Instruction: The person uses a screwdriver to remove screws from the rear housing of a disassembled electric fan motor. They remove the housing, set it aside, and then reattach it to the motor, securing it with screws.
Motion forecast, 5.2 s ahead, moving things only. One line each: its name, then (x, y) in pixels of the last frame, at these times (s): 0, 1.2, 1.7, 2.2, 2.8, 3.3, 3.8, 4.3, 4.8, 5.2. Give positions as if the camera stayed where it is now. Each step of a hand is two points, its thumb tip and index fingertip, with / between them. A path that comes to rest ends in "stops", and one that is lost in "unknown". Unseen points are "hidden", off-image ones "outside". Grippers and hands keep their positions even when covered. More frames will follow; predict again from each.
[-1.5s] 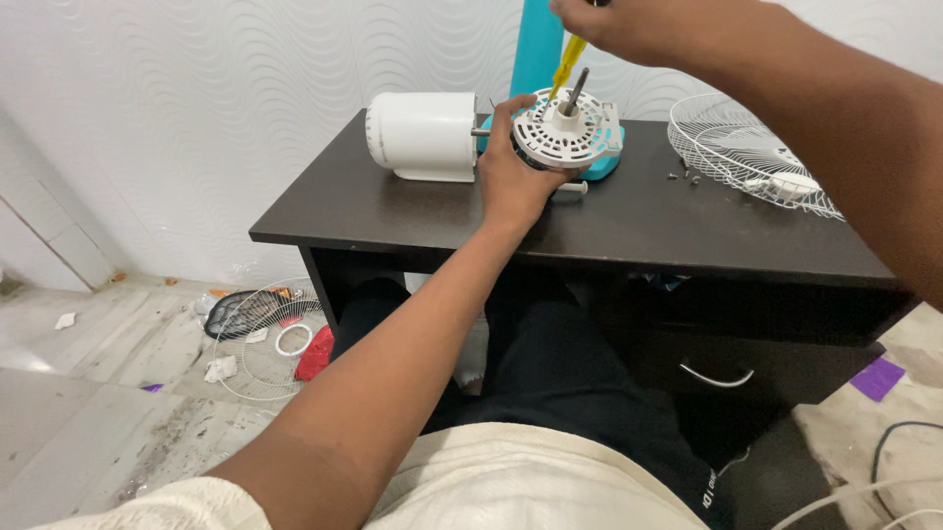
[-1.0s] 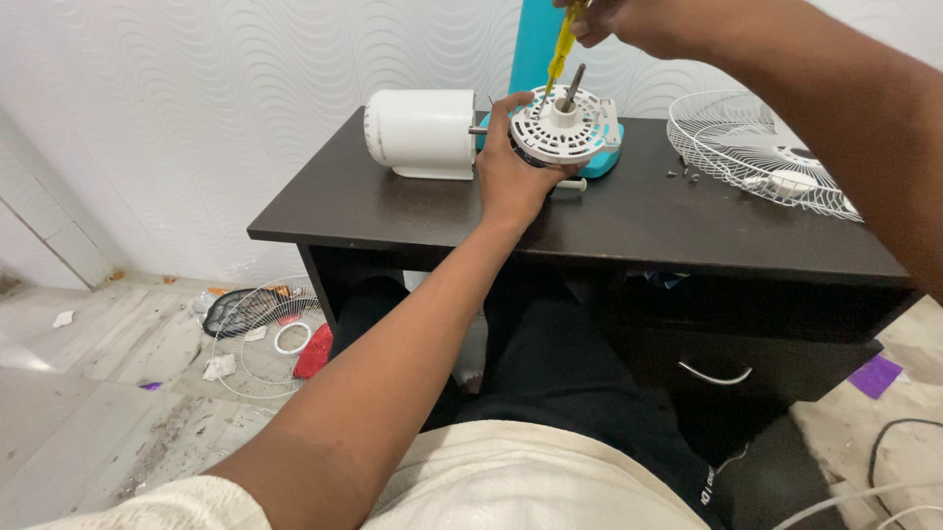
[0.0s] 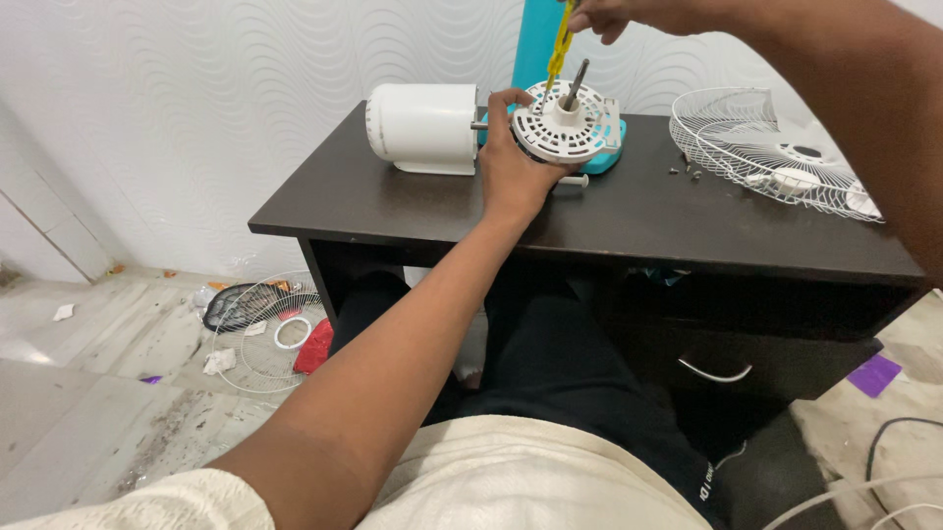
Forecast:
yellow screwdriver: (558, 53) (622, 41) (591, 45) (560, 48) (559, 51) (553, 57) (554, 52) (551, 57) (677, 27) (649, 138)

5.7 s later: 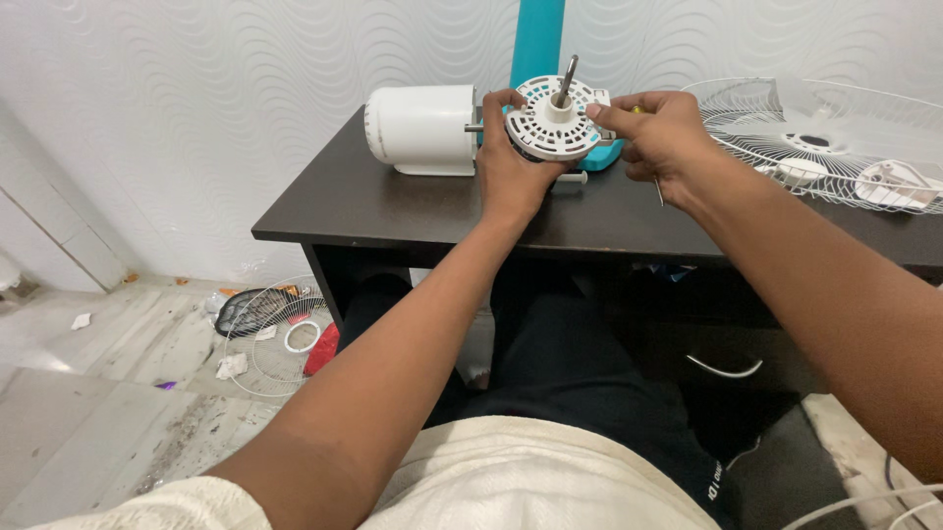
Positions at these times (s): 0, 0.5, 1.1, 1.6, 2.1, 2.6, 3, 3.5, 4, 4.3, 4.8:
yellow screwdriver: (644, 132) (653, 153) (671, 157) (677, 155) (694, 165) (674, 166) (657, 167) (662, 164) (668, 165) (668, 160) (662, 119)
right hand: (590, 113)/(603, 117) (623, 110)/(618, 137) (671, 167)/(686, 167) (667, 171)/(687, 160) (689, 181)/(701, 171) (661, 177)/(674, 171) (652, 181)/(665, 170) (660, 179)/(670, 171) (668, 178)/(683, 169) (649, 169)/(661, 159) (603, 129)/(605, 122)

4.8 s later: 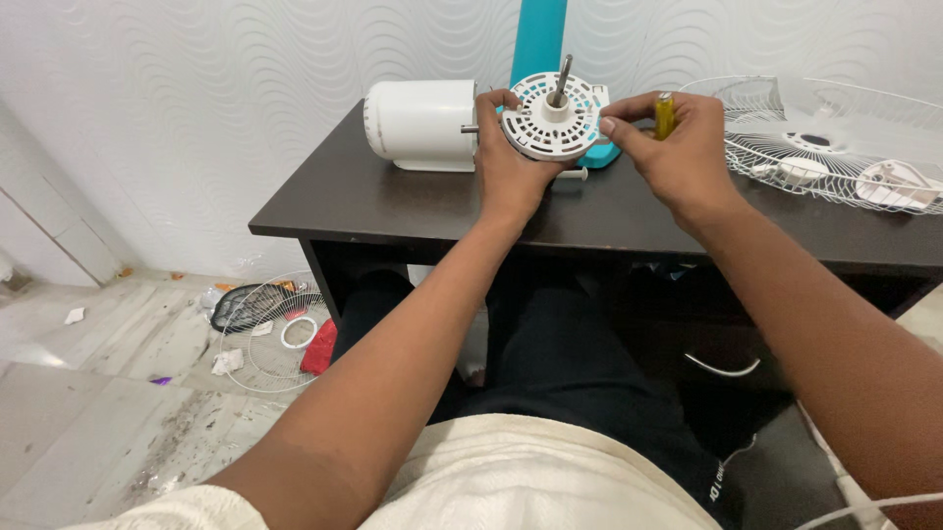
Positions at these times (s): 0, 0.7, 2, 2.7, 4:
yellow screwdriver: (665, 116) (610, 103) (594, 106) (575, 105) (602, 103)
small metal screw: (601, 118) (561, 126) hidden hidden hidden
right hand: (604, 126)/(607, 118) (566, 134)/(570, 118) (568, 139)/(572, 124) (559, 128)/(566, 119) (564, 133)/(575, 124)

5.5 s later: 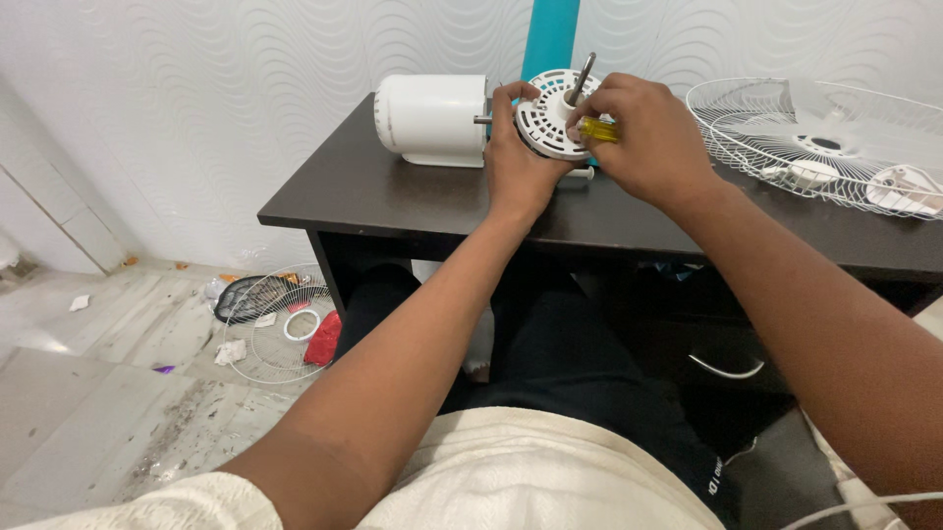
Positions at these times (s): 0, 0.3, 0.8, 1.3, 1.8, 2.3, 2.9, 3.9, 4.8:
yellow screwdriver: (600, 130) (593, 134) (615, 119) (614, 121) (605, 123) (609, 109) (609, 96) (597, 127) (601, 121)

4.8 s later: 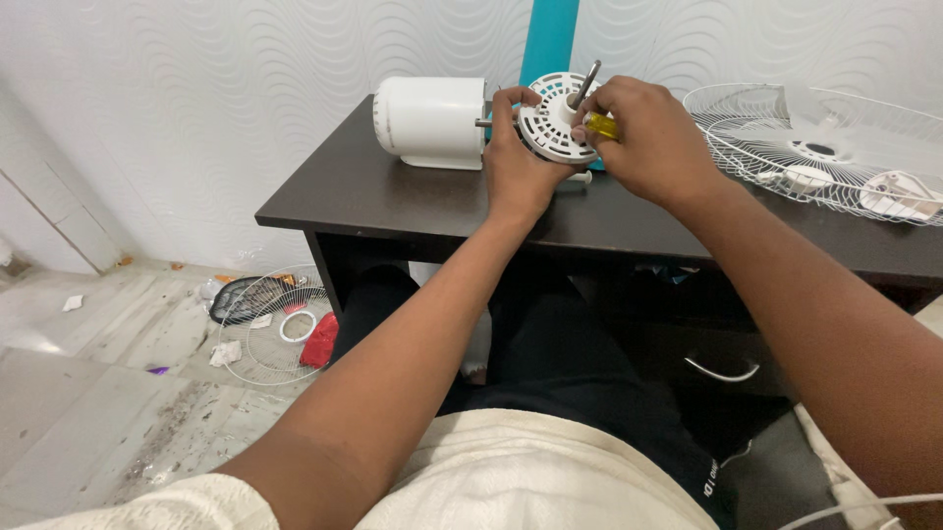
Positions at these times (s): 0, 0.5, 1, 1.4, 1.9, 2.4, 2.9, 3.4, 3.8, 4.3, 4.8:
yellow screwdriver: (601, 125) (597, 129) (595, 127) (614, 111) (612, 111) (607, 116) (606, 107) (593, 110) (601, 116) (643, 76) (612, 73)
right hand: (575, 136)/(591, 121) (576, 139)/(586, 125) (572, 135)/(583, 118) (579, 126)/(582, 125) (581, 126)/(592, 121) (578, 130)/(593, 124) (580, 132)/(599, 130) (577, 132)/(587, 116) (573, 136)/(584, 116) (634, 53)/(629, 43) (625, 50)/(625, 38)

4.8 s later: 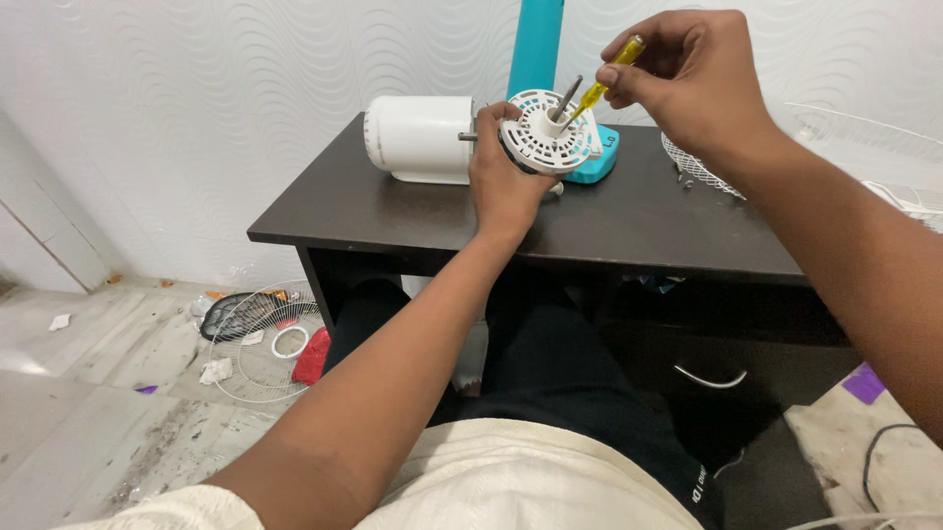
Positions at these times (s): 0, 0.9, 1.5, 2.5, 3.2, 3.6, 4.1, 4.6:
yellow screwdriver: (595, 91) (589, 96) (586, 100) (589, 109) (581, 99) (592, 95) (589, 118) (600, 119)
right hand: (606, 70)/(606, 59) (584, 76)/(605, 57) (593, 73)/(622, 60) (605, 86)/(640, 85) (582, 70)/(616, 55) (596, 97)/(596, 73) (600, 113)/(599, 97) (612, 134)/(603, 105)

